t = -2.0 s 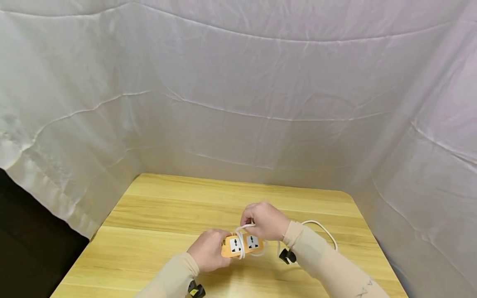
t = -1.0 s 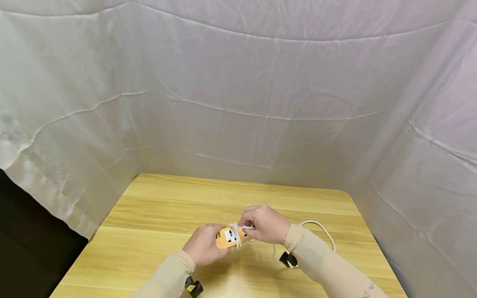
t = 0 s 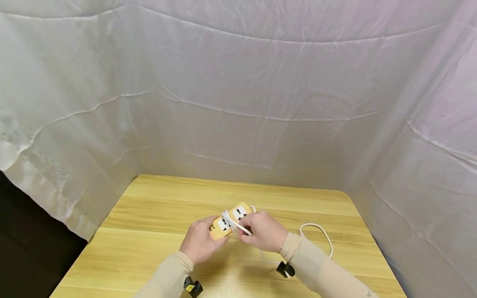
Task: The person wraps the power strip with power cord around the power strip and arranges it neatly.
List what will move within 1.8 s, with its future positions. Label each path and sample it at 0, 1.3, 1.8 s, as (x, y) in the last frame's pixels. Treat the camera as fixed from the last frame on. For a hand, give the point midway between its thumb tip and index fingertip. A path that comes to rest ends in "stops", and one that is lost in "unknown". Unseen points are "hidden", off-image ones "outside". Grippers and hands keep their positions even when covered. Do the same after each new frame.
right hand: (242, 236) (242, 245) (245, 252)

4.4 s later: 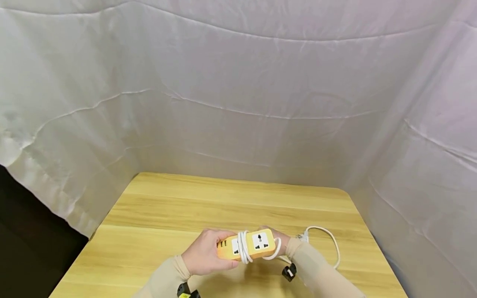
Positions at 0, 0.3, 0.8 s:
orange power strip with white cord: hidden (250, 250) (250, 260)

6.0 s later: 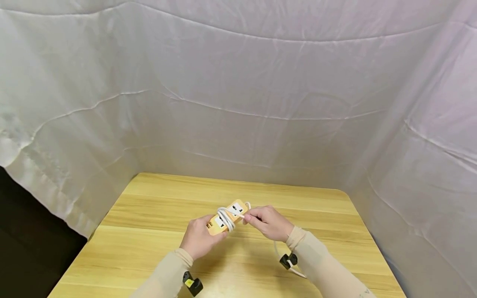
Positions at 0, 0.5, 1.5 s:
right hand: (245, 220) (246, 227) (242, 238)

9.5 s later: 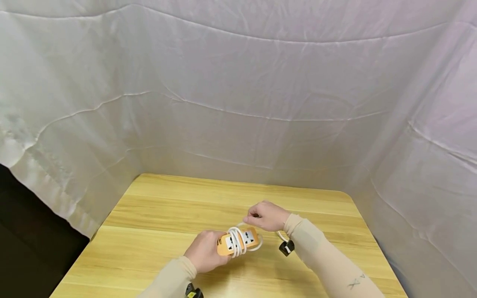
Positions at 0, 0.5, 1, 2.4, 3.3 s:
orange power strip with white cord: (238, 241) (235, 233) (230, 227) (226, 217) (223, 213)
left hand: (232, 249) (231, 241) (229, 233) (225, 225) (223, 222)
right hand: (250, 223) (246, 218) (241, 220) (240, 233) (243, 243)

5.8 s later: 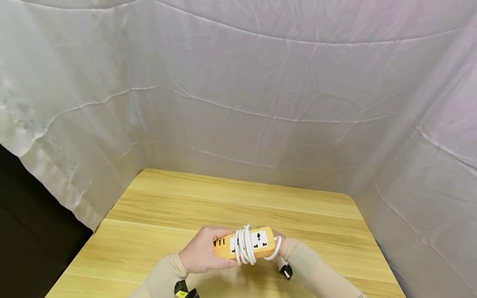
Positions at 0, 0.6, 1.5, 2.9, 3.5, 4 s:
orange power strip with white cord: (244, 244) (245, 249) (248, 256) (253, 261) (253, 267) (254, 268)
left hand: (242, 249) (242, 255) (243, 261) (247, 267) (249, 271) (249, 274)
right hand: (251, 248) (251, 248) (256, 237) (254, 226) (252, 222) (251, 218)

